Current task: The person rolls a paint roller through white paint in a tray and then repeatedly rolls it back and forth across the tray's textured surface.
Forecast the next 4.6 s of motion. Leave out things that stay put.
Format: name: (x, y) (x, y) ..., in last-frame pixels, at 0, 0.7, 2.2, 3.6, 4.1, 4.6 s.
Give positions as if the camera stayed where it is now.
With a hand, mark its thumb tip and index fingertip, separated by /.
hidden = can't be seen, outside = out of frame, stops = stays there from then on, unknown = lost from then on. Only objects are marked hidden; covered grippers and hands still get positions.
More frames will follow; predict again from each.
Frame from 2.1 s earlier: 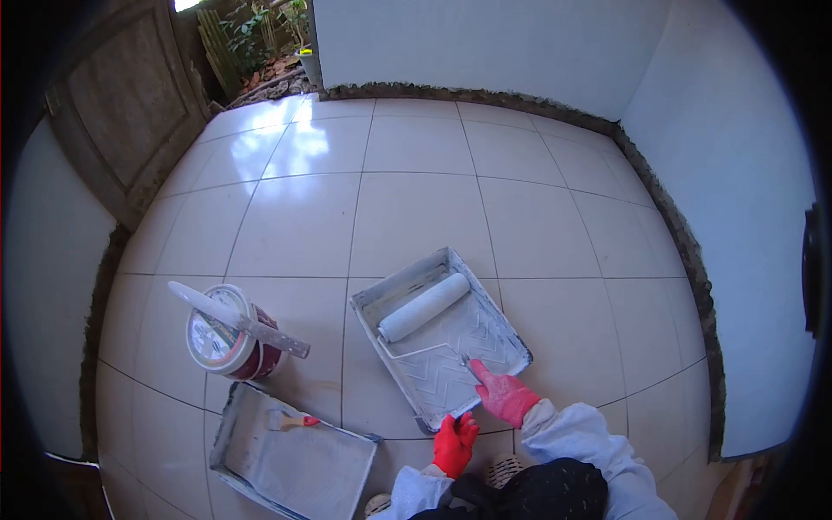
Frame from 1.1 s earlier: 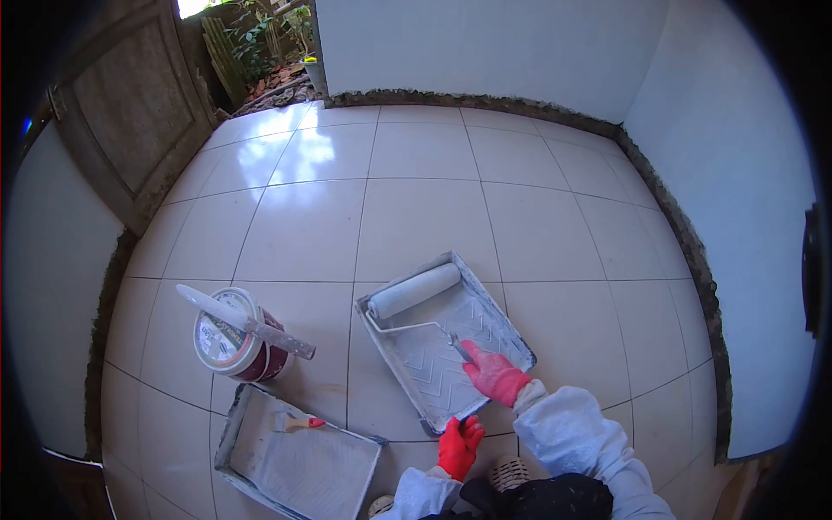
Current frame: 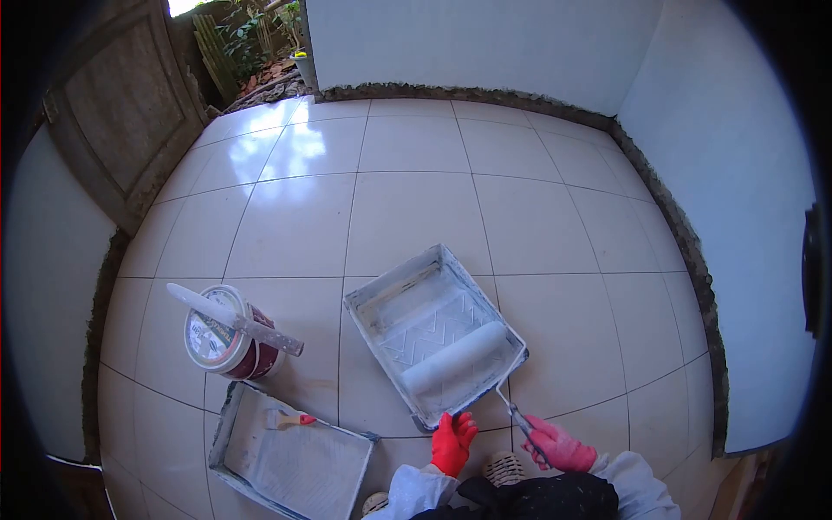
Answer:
white paint roller: (454, 357) (450, 362) (416, 314) (470, 377) (455, 352) (437, 327)
right hand: (533, 436)/(522, 424) (523, 429)/(523, 422) (482, 384)/(490, 381) (552, 402)/(554, 415) (522, 375)/(526, 388) (501, 357)/(508, 366)

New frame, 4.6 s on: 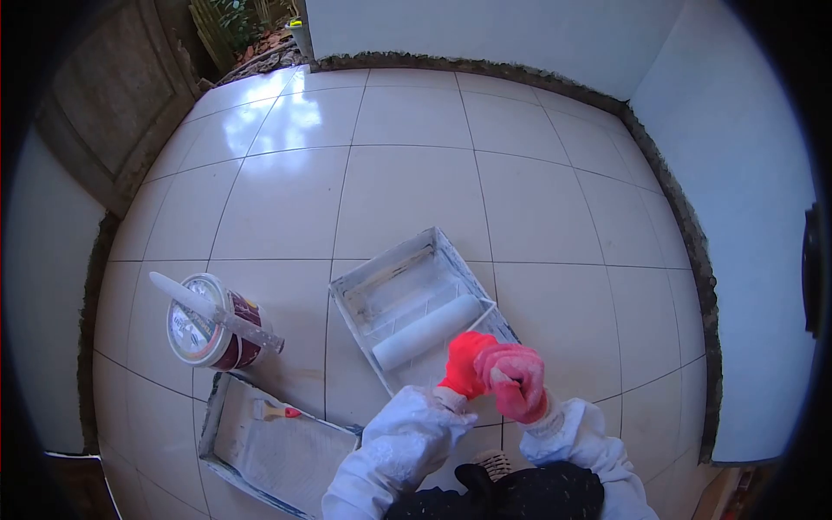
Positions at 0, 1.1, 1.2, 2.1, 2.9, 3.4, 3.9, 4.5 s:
white paint roller: (426, 331) (435, 346) (423, 325) (437, 361) (413, 311) (423, 335) (446, 374) (433, 352)
left hand: (505, 368)/(491, 358) (516, 375)/(502, 368) (506, 363)/(489, 359) (522, 375)/(504, 372) (499, 353)/(485, 345) (514, 378)/(501, 368) (535, 395)/(518, 386) (524, 379)/(510, 373)
right hand: (495, 375)/(501, 385) (505, 388)/(510, 398) (499, 376)/(502, 388) (500, 387)/(508, 393) (488, 368)/(493, 378) (507, 394)/(509, 406) (517, 404)/(519, 415) (516, 396)/(520, 408)

